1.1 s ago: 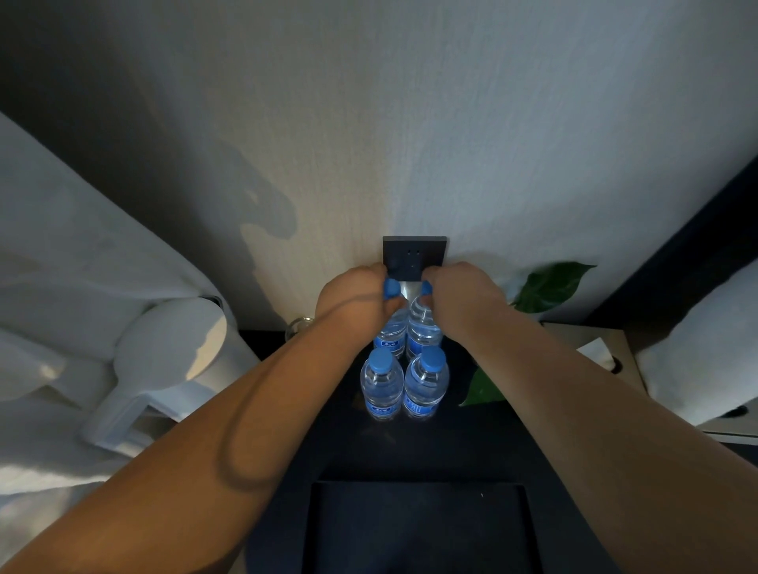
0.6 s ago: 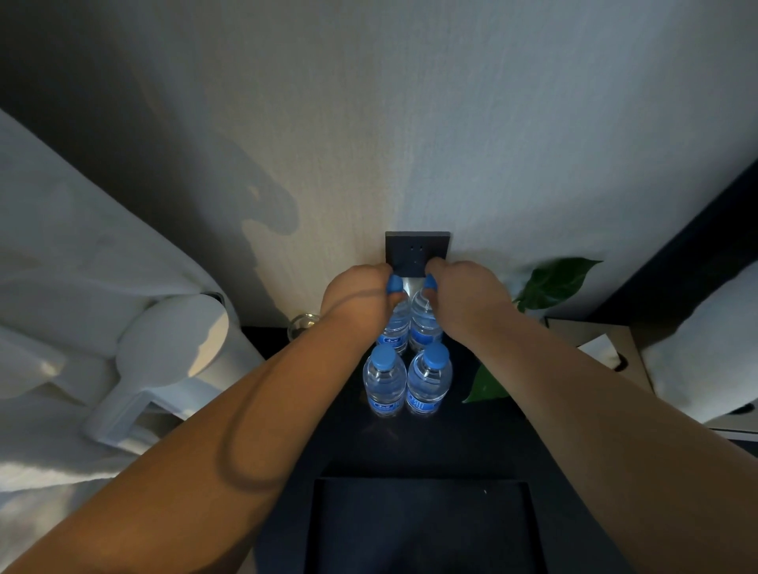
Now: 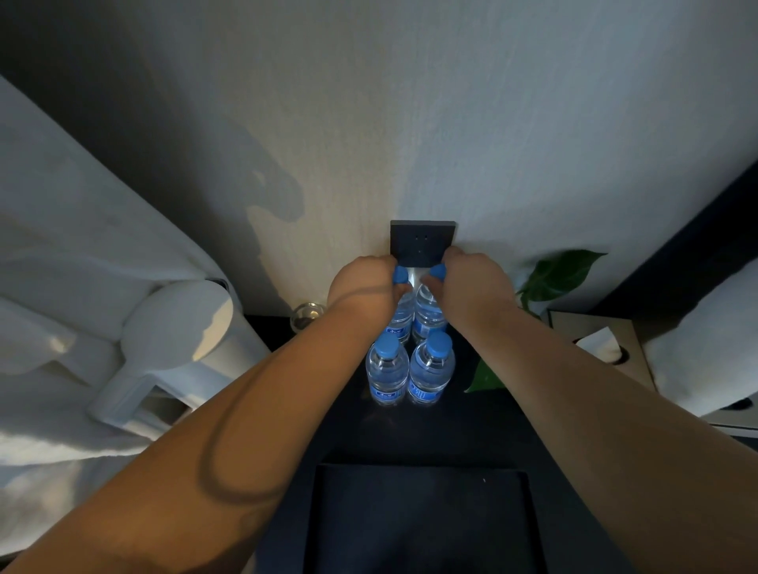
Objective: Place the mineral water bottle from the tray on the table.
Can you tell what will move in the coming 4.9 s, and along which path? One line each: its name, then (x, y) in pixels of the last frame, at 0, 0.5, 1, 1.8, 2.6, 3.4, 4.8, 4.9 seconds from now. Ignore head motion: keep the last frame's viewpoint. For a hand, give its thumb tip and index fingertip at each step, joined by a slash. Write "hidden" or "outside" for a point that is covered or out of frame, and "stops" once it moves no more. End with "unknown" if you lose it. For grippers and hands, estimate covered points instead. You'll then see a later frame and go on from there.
left hand: (406, 277)/(390, 270) (403, 277)/(389, 273) (405, 277)/(391, 271) (404, 279)/(388, 276) (401, 278)/(386, 269) (404, 330)/(387, 315) (392, 336)/(391, 321) (387, 335)/(393, 317)
right hand: (429, 270)/(450, 263) (431, 275)/(449, 273) (430, 274)/(449, 277) (429, 275)/(447, 281) (424, 269)/(446, 272) (420, 329)/(449, 313) (442, 338)/(441, 327) (442, 337)/(442, 327)

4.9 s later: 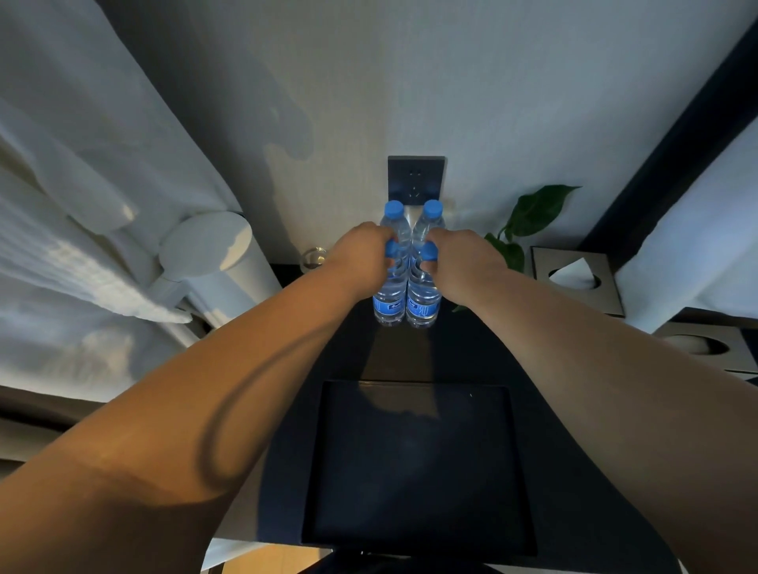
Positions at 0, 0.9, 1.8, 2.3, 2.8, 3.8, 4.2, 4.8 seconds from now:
left hand: (385, 259)/(390, 244) (388, 249)/(389, 239) (391, 245)/(392, 234) (389, 243)/(393, 233) (387, 242)/(390, 234) (392, 244)/(391, 229) stops
right hand: (433, 259)/(432, 251) (433, 255)/(432, 244) (425, 245)/(446, 236) (427, 244)/(437, 225) stops

